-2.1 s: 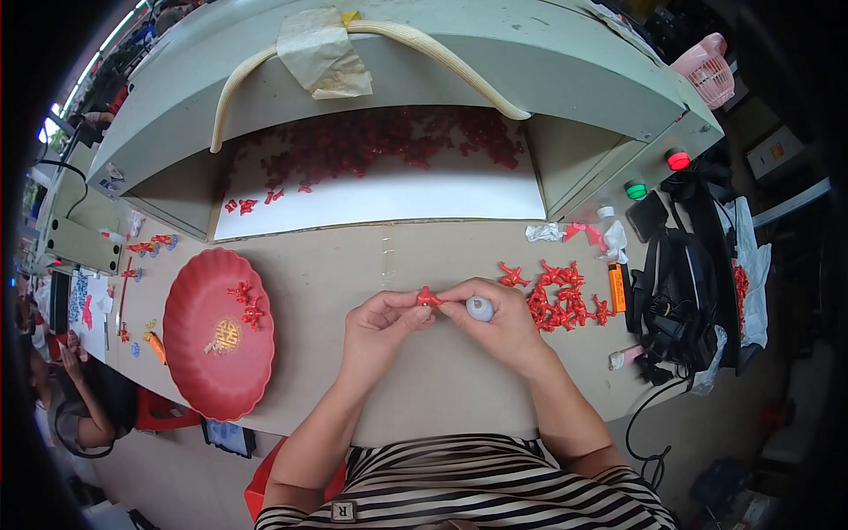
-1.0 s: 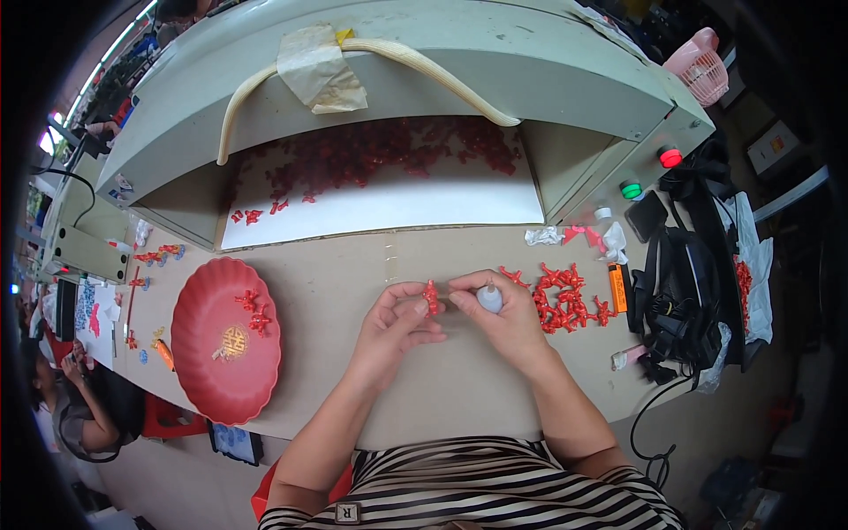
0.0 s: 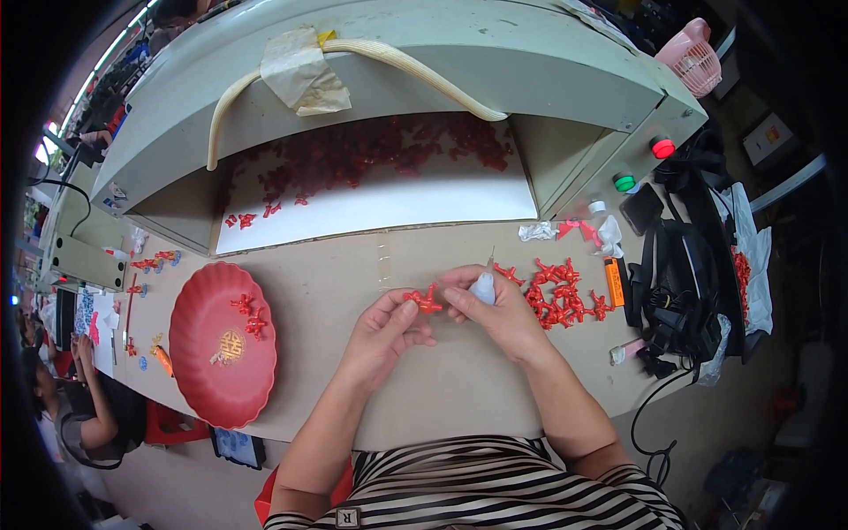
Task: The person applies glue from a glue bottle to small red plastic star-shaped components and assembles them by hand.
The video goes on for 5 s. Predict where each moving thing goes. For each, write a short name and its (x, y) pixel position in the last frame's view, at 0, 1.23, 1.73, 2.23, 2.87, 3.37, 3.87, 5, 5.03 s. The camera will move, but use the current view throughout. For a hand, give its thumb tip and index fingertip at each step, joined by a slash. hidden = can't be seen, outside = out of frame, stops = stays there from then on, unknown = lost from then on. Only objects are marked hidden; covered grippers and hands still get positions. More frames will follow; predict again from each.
red star-shaped plastic figure: (424, 301) (420, 304) (420, 303) (423, 302) (427, 300) (403, 300) stops
right hand: (452, 295)/(445, 291) (440, 309)/(439, 304) (440, 310)/(440, 303) unknown

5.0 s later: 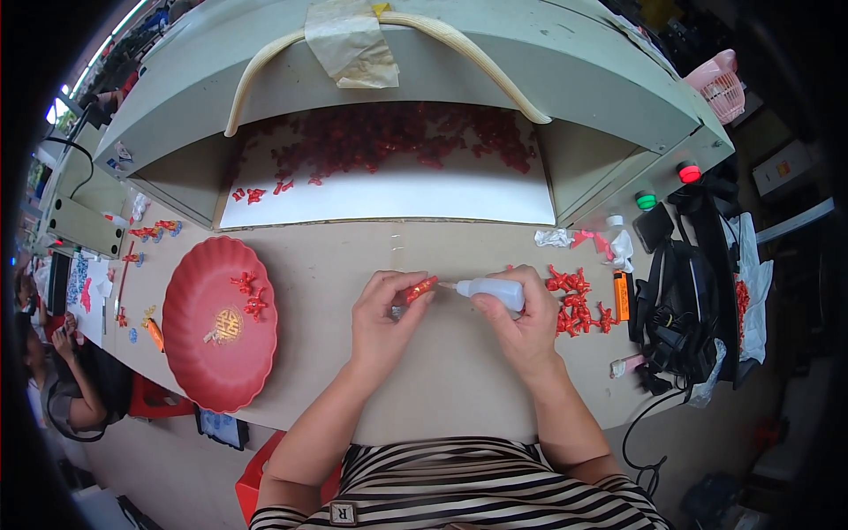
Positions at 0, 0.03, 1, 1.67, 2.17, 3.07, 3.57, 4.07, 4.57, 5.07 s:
small translucent glue bottle: (493, 291) (493, 292) (492, 292) (493, 293) (490, 294) (491, 294) (490, 295) (490, 296) (517, 230) (479, 144)
left hand: (429, 298)/(425, 279) (429, 297)/(425, 278) (430, 299)/(425, 281) (428, 298)/(424, 276) (427, 298)/(426, 277) (425, 296)/(423, 276) (426, 296)/(425, 277) (428, 296)/(427, 277) (416, 286)/(415, 265) unknown
right hand: (473, 303)/(494, 288) (473, 303)/(494, 288) (471, 306)/(491, 287) (472, 306)/(492, 288) (468, 308)/(488, 291) (469, 307)/(491, 291) (468, 308)/(491, 292) (467, 307)/(490, 291) (491, 233)/(504, 232) (482, 155)/(485, 134)

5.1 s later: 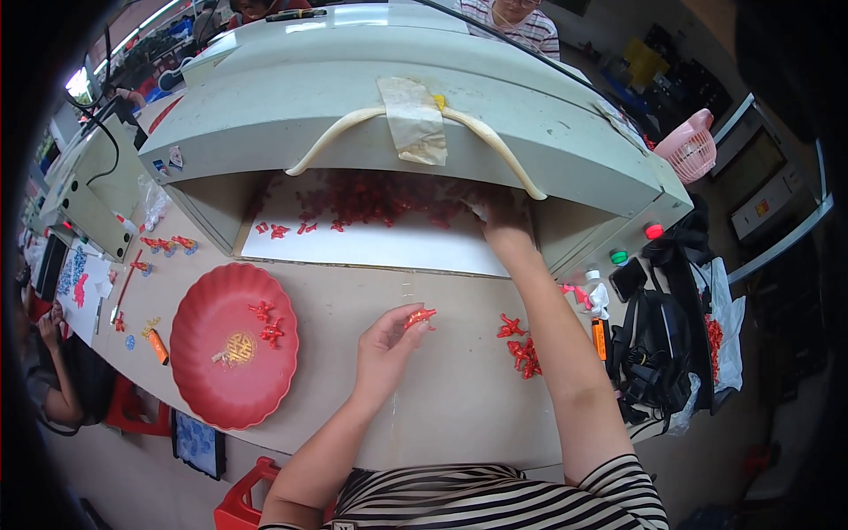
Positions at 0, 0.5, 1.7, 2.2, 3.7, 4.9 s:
small translucent glue bottle: (477, 208) (517, 235) (507, 343) (502, 351) (503, 355) (491, 359)
red star-shaped plastic figure: (420, 321) (423, 322) (441, 347) (446, 349) (442, 349) (439, 351)
small red plastic limb piece: hidden (493, 249) (465, 335) (461, 340) (461, 342) (453, 349)
right hand: (479, 218)/(483, 199) (492, 246)/(495, 235) (477, 341)/(478, 331) (472, 346)/(476, 336) (474, 347)/(478, 338) (468, 354)/(466, 344)

